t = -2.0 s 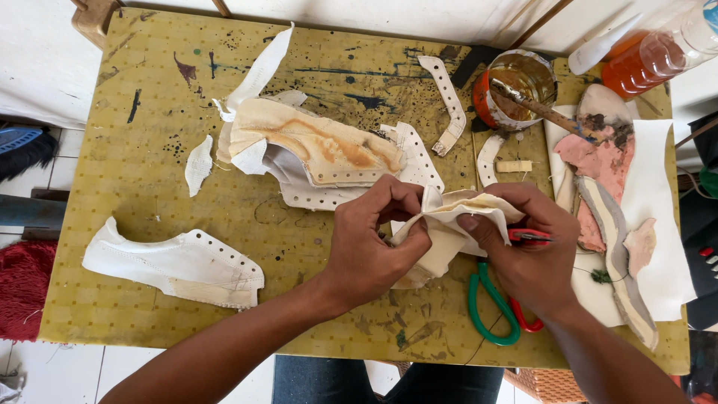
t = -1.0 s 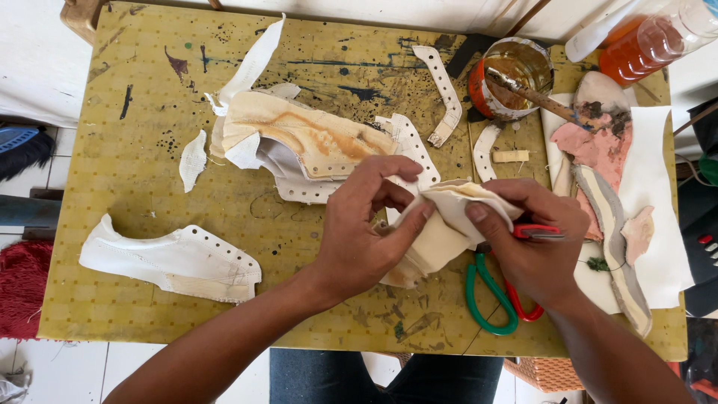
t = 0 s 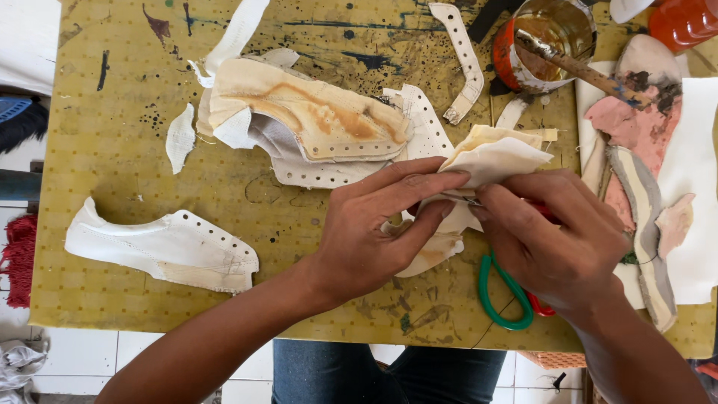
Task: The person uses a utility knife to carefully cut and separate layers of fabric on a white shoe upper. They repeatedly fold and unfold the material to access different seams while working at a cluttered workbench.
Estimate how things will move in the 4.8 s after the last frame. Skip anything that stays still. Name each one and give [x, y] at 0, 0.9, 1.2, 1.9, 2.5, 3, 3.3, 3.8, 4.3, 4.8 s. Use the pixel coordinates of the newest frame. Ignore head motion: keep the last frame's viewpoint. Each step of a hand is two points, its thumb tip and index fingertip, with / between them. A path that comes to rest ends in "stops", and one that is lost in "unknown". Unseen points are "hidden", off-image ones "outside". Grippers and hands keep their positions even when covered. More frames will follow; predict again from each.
white and cream fabric shoe tongue piece: [469, 185] [461, 185] [467, 186] [461, 184] [441, 188] [496, 266] [478, 214] [477, 196] [450, 199] [462, 193]
red utility knife: [533, 210] [517, 208] [519, 208] [520, 207] [529, 151] [504, 160] [549, 139] [573, 196] [556, 222] [554, 199]
left hand: [446, 200]/[460, 181] [437, 197]/[457, 174] [441, 198]/[456, 172] [441, 197]/[453, 167] [429, 178]/[436, 141] [468, 270]/[492, 247] [448, 216]/[468, 177] [441, 208]/[450, 166] [439, 215]/[442, 232] [459, 228]/[455, 171]
right hand: [488, 186]/[484, 196] [469, 187]/[469, 187] [474, 188]/[468, 187] [469, 190]/[466, 184] [514, 149]/[518, 132] [483, 170]/[484, 139] [526, 137]/[527, 120] [492, 204]/[508, 217] [483, 210]/[491, 191] [491, 192]/[486, 190]

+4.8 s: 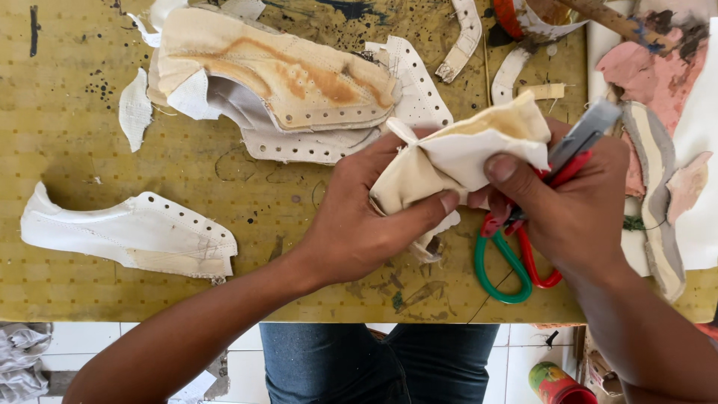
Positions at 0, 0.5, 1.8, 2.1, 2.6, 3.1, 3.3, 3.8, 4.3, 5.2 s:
white and cream fabric shoe tongue piece: [458, 160] [459, 150] [402, 113] [397, 129] [387, 137] [392, 144] [394, 144] [404, 130] [390, 135] [429, 179]
red utility knife: [563, 163] [558, 153] [492, 213] [487, 214] [483, 216] [492, 217] [494, 217] [506, 216] [488, 216] [558, 187]
left hand: [454, 201]/[449, 134] [446, 202]/[442, 190] [423, 163]/[437, 144] [427, 168]/[418, 135] [433, 185]/[410, 128] [430, 181]/[422, 147] [429, 183]/[424, 138] [435, 191]/[417, 145] [417, 177]/[437, 163] [442, 205]/[411, 204]
right hand: [491, 158]/[485, 155] [495, 154]/[482, 158] [504, 198]/[456, 152] [493, 199]/[452, 148] [490, 200]/[445, 155] [501, 194]/[453, 157] [505, 193]/[459, 157] [515, 187]/[462, 150] [499, 196]/[449, 150] [466, 195]/[524, 122]

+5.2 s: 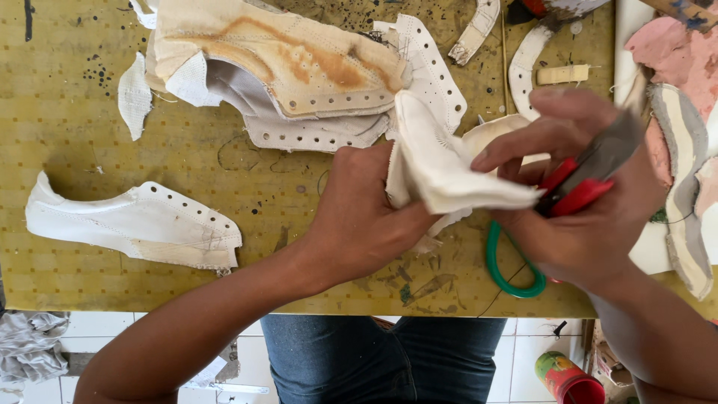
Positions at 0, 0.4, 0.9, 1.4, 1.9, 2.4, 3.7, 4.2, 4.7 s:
white and cream fabric shoe tongue piece: [440, 168] [451, 163] [461, 177] [476, 173] [474, 170] [466, 156] [463, 162] [464, 176] [461, 163]
red utility knife: [581, 177] [601, 150] [592, 188] [604, 153] [608, 156] [596, 145] [608, 141] [594, 141] [592, 145]
left hand: [454, 196]/[420, 195] [460, 177]/[422, 205] [454, 191]/[438, 191] [463, 198]/[445, 197] [469, 184]/[438, 165] [488, 225]/[475, 146] [477, 208]/[459, 111] [471, 210]/[462, 116] [475, 202]/[448, 106]
right hand: [479, 185]/[546, 106] [508, 164]/[568, 93] [486, 187]/[560, 124] [499, 162]/[548, 93] [501, 171]/[553, 100] [489, 164]/[547, 89] [505, 152]/[543, 90] [504, 155]/[531, 96] [504, 164]/[529, 95]

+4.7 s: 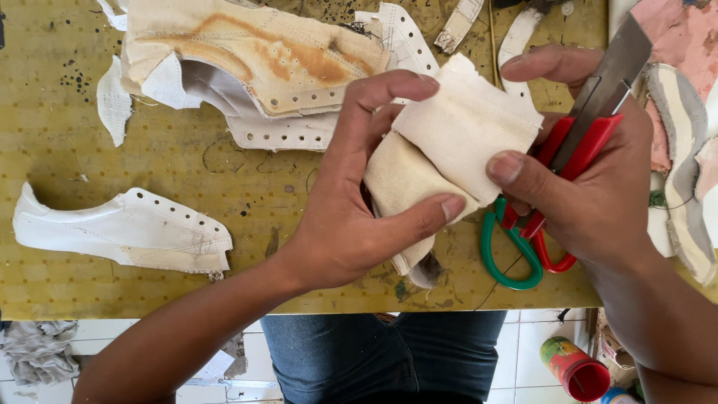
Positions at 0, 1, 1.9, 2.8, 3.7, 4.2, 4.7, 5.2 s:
white and cream fabric shoe tongue piece: [444, 157] [459, 106] [450, 111] [482, 121] [447, 90] [455, 102] [462, 111] [464, 115]
red utility knife: [581, 132] [594, 150] [579, 143] [587, 152] [460, 217] [464, 225] [460, 222] [460, 219]
left hand: [459, 199]/[427, 99] [456, 184]/[434, 200] [445, 182]/[430, 206] [443, 197]/[437, 206] [408, 156]/[399, 165] [409, 173]/[402, 176] [412, 179]/[402, 181] [415, 179]/[402, 184]
right hand: [490, 156]/[515, 82] [478, 154]/[554, 73] [470, 169]/[551, 74] [480, 178]/[577, 96] [466, 228]/[453, 218] [461, 195]/[466, 266] [460, 202]/[465, 261] [460, 201]/[472, 264]

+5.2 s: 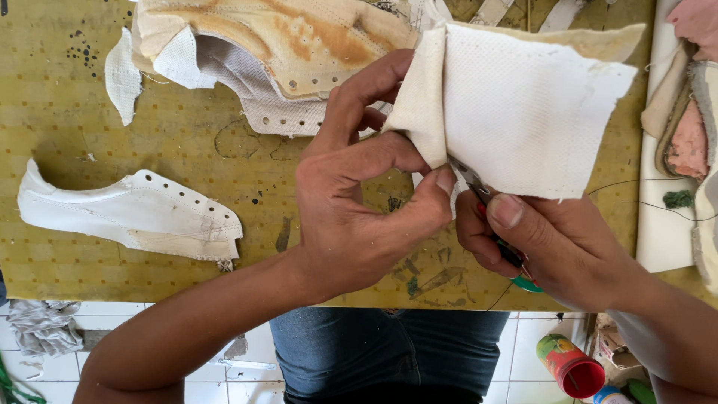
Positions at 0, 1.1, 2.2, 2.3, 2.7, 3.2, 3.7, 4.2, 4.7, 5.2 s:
white and cream fabric shoe tongue piece: [505, 107] [490, 94] [488, 105] [487, 105] [489, 97] [462, 87] [454, 91] [450, 90] [467, 90] [459, 120]
red utility knife: [491, 218] [482, 194] [494, 215] [493, 217] [508, 224] [516, 215] [503, 210] [509, 209] [526, 209] [636, 137]
left hand: [444, 173]/[431, 178] [435, 150]/[431, 160] [438, 156]/[426, 172] [438, 157]/[425, 174] [443, 159]/[431, 167] [432, 141]/[421, 154] [433, 141]/[417, 157] [438, 142]/[415, 166] [454, 138]/[464, 152] [435, 145]/[440, 176]
right hand: [497, 200]/[499, 265] [493, 196]/[464, 230] [488, 194]/[469, 233] [485, 195]/[464, 223] [500, 188]/[491, 223] [517, 180]/[463, 129] [507, 186]/[455, 129] [514, 187]/[455, 127] [535, 207]/[483, 115] [508, 169]/[547, 73]

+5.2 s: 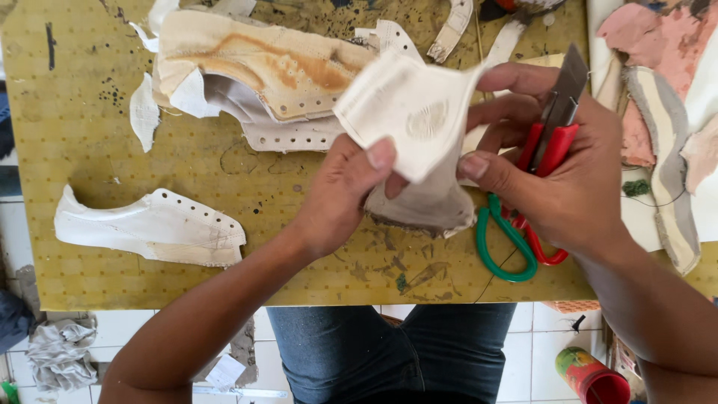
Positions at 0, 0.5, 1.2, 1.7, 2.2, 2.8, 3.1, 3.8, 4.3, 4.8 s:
white and cream fabric shoe tongue piece: [413, 129] [439, 142] [464, 173] [463, 225] [430, 152] [444, 191] [417, 258] [375, 402] [374, 365] [380, 369]
red utility knife: [552, 132] [564, 134] [556, 125] [504, 154] [545, 188] [543, 183] [525, 280] outside outside outside
left hand: [389, 148]/[404, 176] [404, 167]/[443, 133] [432, 193]/[433, 180] [452, 241]/[476, 197] [432, 201]/[422, 180] [466, 266]/[442, 237] [415, 317]/[402, 324] outside outside outside
right hand: [459, 167]/[480, 89] [487, 148]/[487, 139] [498, 129]/[490, 132] [464, 172]/[446, 181] [550, 149]/[481, 86] [479, 189]/[474, 189] [453, 282]/[447, 232] outside outside/[455, 363] outside/[444, 357]

